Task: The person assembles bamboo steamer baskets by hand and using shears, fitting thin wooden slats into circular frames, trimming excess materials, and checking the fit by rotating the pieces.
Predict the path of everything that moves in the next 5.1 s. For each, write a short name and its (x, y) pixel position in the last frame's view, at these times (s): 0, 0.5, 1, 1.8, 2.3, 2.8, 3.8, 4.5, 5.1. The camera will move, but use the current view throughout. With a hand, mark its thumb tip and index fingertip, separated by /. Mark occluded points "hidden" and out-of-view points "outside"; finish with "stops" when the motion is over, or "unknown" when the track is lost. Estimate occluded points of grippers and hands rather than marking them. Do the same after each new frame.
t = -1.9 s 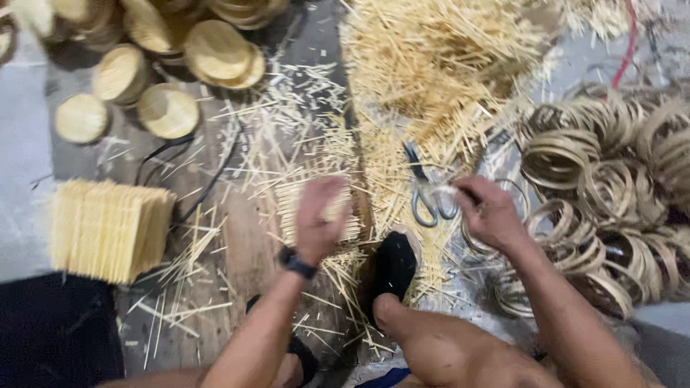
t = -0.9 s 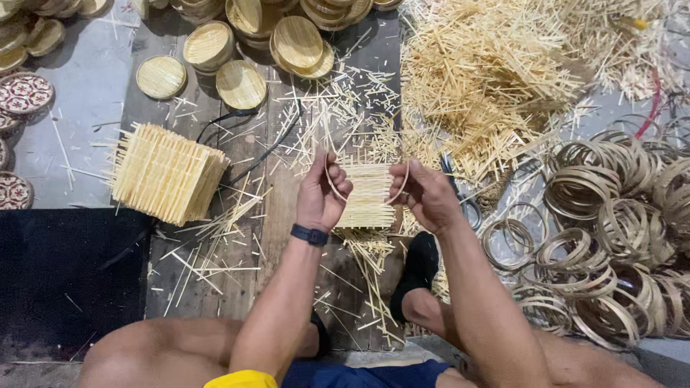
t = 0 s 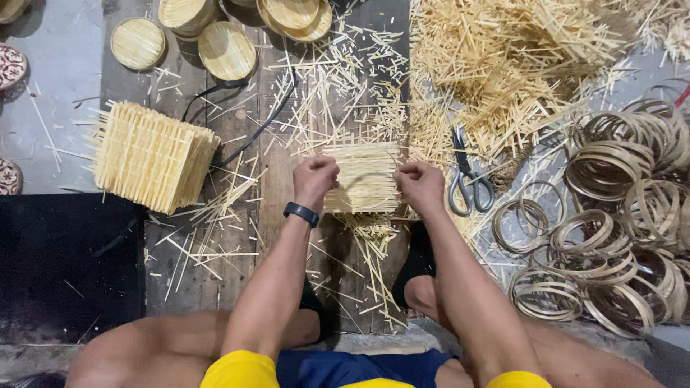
large metal shears: (466, 176) (466, 176) (466, 176) (466, 176) (466, 176) (466, 176) (448, 181) (425, 203) (409, 190)
round wooden mold with handle: hidden hidden hidden hidden hidden hidden (348, 187) (363, 186) (367, 186)
thin bamboo ring: (365, 170) (361, 182) (359, 185) (359, 191) (363, 193) (363, 198) hidden hidden hidden
woven bamboo mat: (361, 178) (361, 178) (361, 178) (361, 178) (360, 184) (350, 187) hidden hidden hidden
left hand: (335, 170)/(336, 163) (333, 177)/(327, 174) (332, 182)/(326, 178) (335, 184)/(330, 180) (359, 163)/(359, 162) (364, 164)/(360, 166) (346, 200)/(337, 178) (373, 202)/(367, 172) (365, 201)/(362, 168)
right hand: (395, 174)/(399, 171) (388, 179)/(392, 175) (386, 182)/(391, 178) (382, 187)/(392, 184) (354, 218)/(355, 230) (382, 183)/(387, 186) (446, 211)/(458, 198) (420, 215)/(437, 213) (419, 204)/(432, 191)

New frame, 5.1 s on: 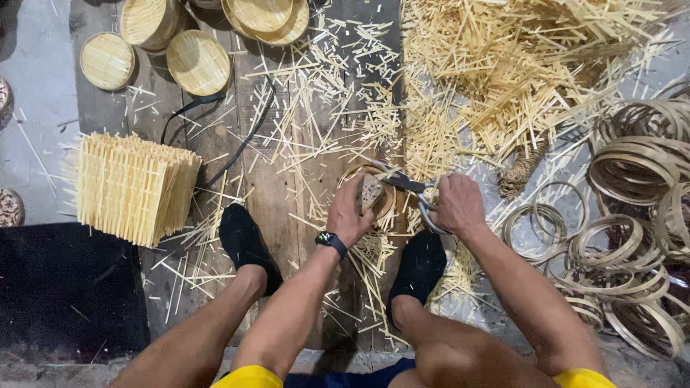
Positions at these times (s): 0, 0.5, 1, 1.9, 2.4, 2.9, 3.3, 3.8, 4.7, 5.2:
large metal shears: (418, 191) (415, 192) (416, 190) (422, 191) (421, 190) (411, 190) (419, 190) (447, 174) (467, 178) (467, 178)
round wooden mold with handle: (368, 193) (371, 197) (369, 197) (366, 199) (363, 198) (367, 202) (369, 203) (371, 205) (381, 214) (368, 215)
left hand: (366, 209)/(360, 174) (363, 215)/(375, 182) (379, 210)/(357, 179) (371, 217)/(362, 179) (367, 221)/(380, 189) (375, 226)/(388, 205) (372, 231)/(385, 221) (375, 234)/(388, 214) (371, 195)/(366, 188) (343, 222)/(351, 217)
right hand: (432, 204)/(447, 188) (431, 202)/(446, 194) (433, 202)/(445, 195) (428, 201)/(450, 188) (427, 204)/(449, 190) (420, 205)/(444, 187) (429, 203)/(448, 191) (458, 189)/(480, 187) (401, 200)/(407, 200) (393, 228)/(396, 230)

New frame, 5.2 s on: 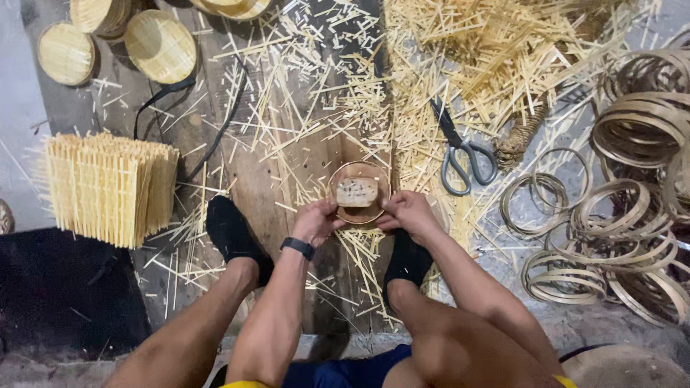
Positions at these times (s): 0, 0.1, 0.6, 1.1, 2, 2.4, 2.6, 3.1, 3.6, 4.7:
round wooden mold with handle: (359, 192) (357, 194) (355, 190) (356, 189) (352, 210) (352, 199) (354, 200) (397, 195) (384, 204) (348, 182)
thin bamboo ring: (359, 193) (356, 195) (355, 189) (356, 187) (354, 201) (345, 195) (346, 196) (320, 181) (245, 122) hidden
woven bamboo mat: hidden hidden hidden hidden hidden hidden hidden (324, 179) (259, 118) hidden
left hand: (334, 201)/(342, 196) (329, 201)/(334, 202) (328, 188)/(321, 182) (328, 189)/(329, 185) (344, 182)/(346, 176) (323, 182)/(326, 174) (331, 183)/(337, 197) (283, 179)/(297, 174) (223, 139)/(229, 142) (183, 163)/(123, 154)
right hand: (385, 204)/(388, 206) (381, 206)/(385, 210) (385, 185)/(390, 177) (381, 183)/(382, 180) (373, 195)/(371, 185) (344, 209)/(373, 181) (343, 214)/(367, 185) (416, 205)/(401, 187) (405, 211)/(392, 189) (380, 190)/(377, 196)

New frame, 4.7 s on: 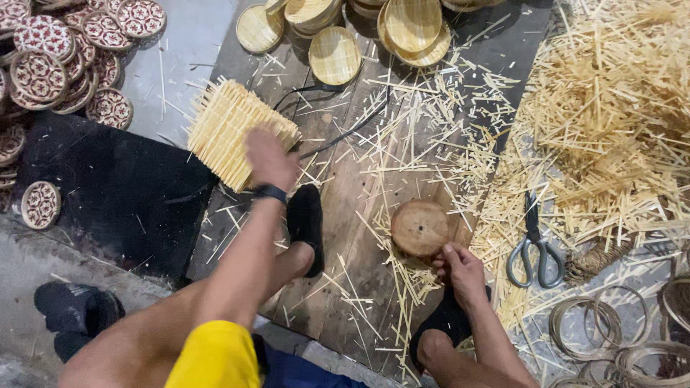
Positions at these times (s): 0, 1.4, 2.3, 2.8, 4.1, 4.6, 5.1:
thin bamboo ring: hidden hidden (492, 271) (496, 340) (441, 259) (439, 227) (437, 211)
woven bamboo mat: (233, 134) (419, 230) (436, 230) stops
left hand: (298, 151)/(264, 124) (395, 225)/(390, 219) (479, 210)/(480, 215) (465, 247)/(474, 265) (427, 199)/(417, 217) (408, 168)/(395, 185) (407, 204)/(406, 198)
right hand: (447, 248)/(440, 252) (445, 247)/(455, 242) (553, 326)/(542, 304) (505, 291)/(503, 276) (496, 225)/(477, 251) (492, 234)/(472, 259) (470, 226)/(474, 224)

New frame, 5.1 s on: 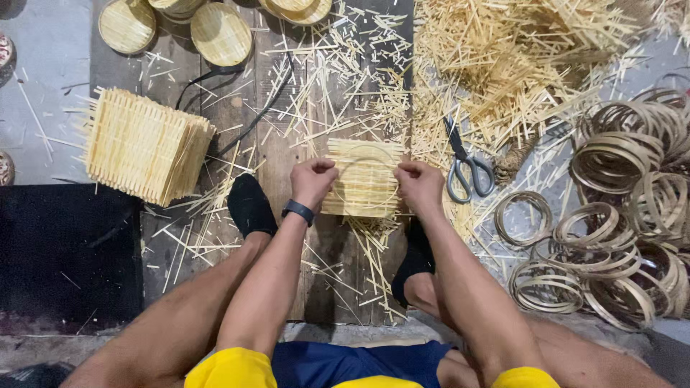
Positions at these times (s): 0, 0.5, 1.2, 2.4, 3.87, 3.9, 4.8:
large metal shears: (464, 161) (464, 161) (464, 161) (464, 161) (464, 161) (464, 161) (446, 192)
thin bamboo ring: (364, 167) (363, 179) (368, 182) (382, 186) hidden hidden hidden
woven bamboo mat: (363, 178) (363, 178) (363, 178) (387, 189) hidden hidden hidden
left hand: (336, 169)/(333, 165) (334, 172)/(330, 170) (341, 173)/(336, 169) (383, 155)/(381, 153) (363, 218)/(368, 210) (360, 223)/(365, 214) (370, 186)/(372, 155)
right hand: (396, 172)/(399, 169) (391, 176)/(397, 171) (396, 180)/(401, 176) (371, 209)/(370, 220) (493, 178)/(499, 182) (488, 181)/(491, 183) (434, 216)/(443, 214)

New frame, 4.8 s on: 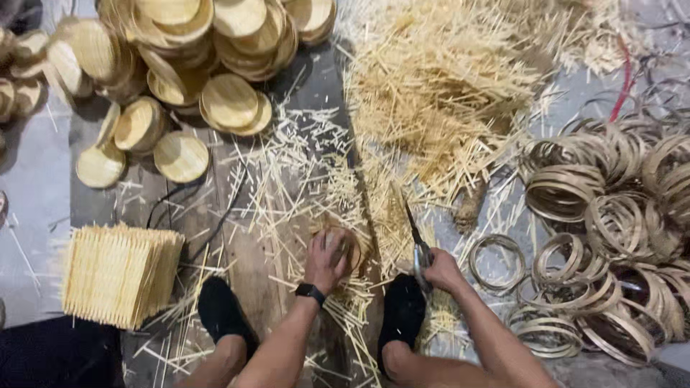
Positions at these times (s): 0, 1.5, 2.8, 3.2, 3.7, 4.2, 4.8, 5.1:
large metal shears: (419, 248) (391, 240) (390, 237) (406, 245) (418, 229) (423, 233) stops
round wooden mold with handle: (335, 249) (350, 247) (353, 246) (350, 250) (348, 255) stops
left hand: (343, 258)/(337, 229) (362, 252)/(336, 235) (359, 264)/(348, 230) (352, 269)/(356, 232) (323, 260)/(315, 260) (325, 261)/(320, 258) (328, 262)/(314, 259) (329, 257)/(320, 254)
right hand: (417, 272)/(427, 267) (399, 256)/(419, 243) (406, 248)/(419, 241) (422, 250)/(427, 247) (402, 249)/(413, 236) (370, 245)/(370, 245) (441, 225)/(448, 222) (424, 260)/(434, 234)

